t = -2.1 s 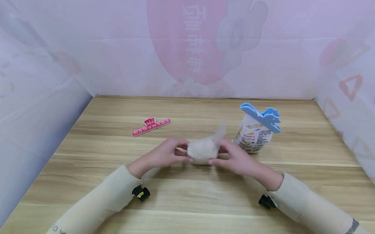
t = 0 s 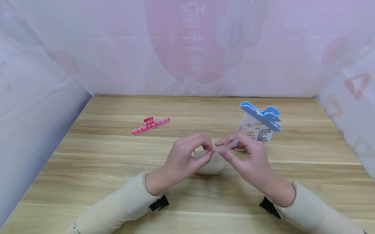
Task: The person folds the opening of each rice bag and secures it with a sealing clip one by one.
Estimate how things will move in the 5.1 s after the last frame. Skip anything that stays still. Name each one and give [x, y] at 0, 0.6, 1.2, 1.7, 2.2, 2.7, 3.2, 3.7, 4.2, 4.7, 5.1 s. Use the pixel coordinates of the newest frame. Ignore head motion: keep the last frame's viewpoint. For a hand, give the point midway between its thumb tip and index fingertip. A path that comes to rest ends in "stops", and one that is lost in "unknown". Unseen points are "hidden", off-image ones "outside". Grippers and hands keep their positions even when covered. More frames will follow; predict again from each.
left hand: [207, 151] [203, 152] [197, 154] [204, 153] [210, 153] [210, 153] [208, 154] [200, 156] [194, 158] [194, 157] [172, 138]

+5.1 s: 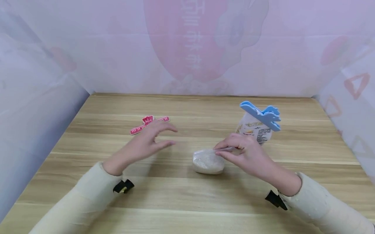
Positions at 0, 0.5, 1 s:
left hand: [171, 137] [143, 118] [142, 116]

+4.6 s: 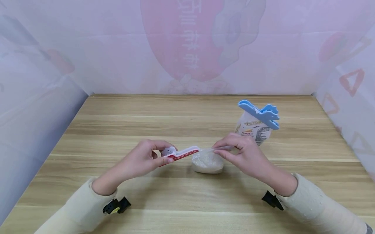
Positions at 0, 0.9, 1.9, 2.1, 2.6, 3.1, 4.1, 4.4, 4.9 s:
red and white sealing clip: [176, 155] [179, 156] [182, 155] [183, 155] [187, 154] [187, 154] [198, 151] [201, 150] [207, 150]
left hand: [170, 157] [174, 159] [176, 159] [177, 159] [181, 157] [181, 156] [191, 154] [195, 153] [200, 152]
right hand: [210, 151] [210, 151] [209, 150] [209, 150] [209, 149] [218, 151] stops

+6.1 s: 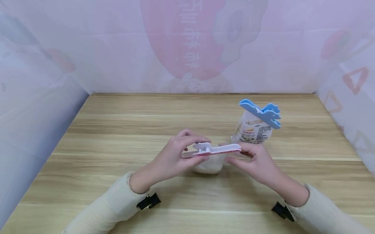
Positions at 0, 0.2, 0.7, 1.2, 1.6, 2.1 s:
clear plastic rice bag: [209, 164] [209, 164] [209, 163] [207, 162] [203, 156] [198, 148]
red and white sealing clip: [211, 150] [211, 150] [211, 150] [210, 149] [205, 143] [199, 134]
left hand: [204, 152] [199, 153] [186, 160] [190, 163] [187, 158] [182, 149]
right hand: [219, 155] [223, 157] [217, 164] [212, 163] [209, 159] [202, 150]

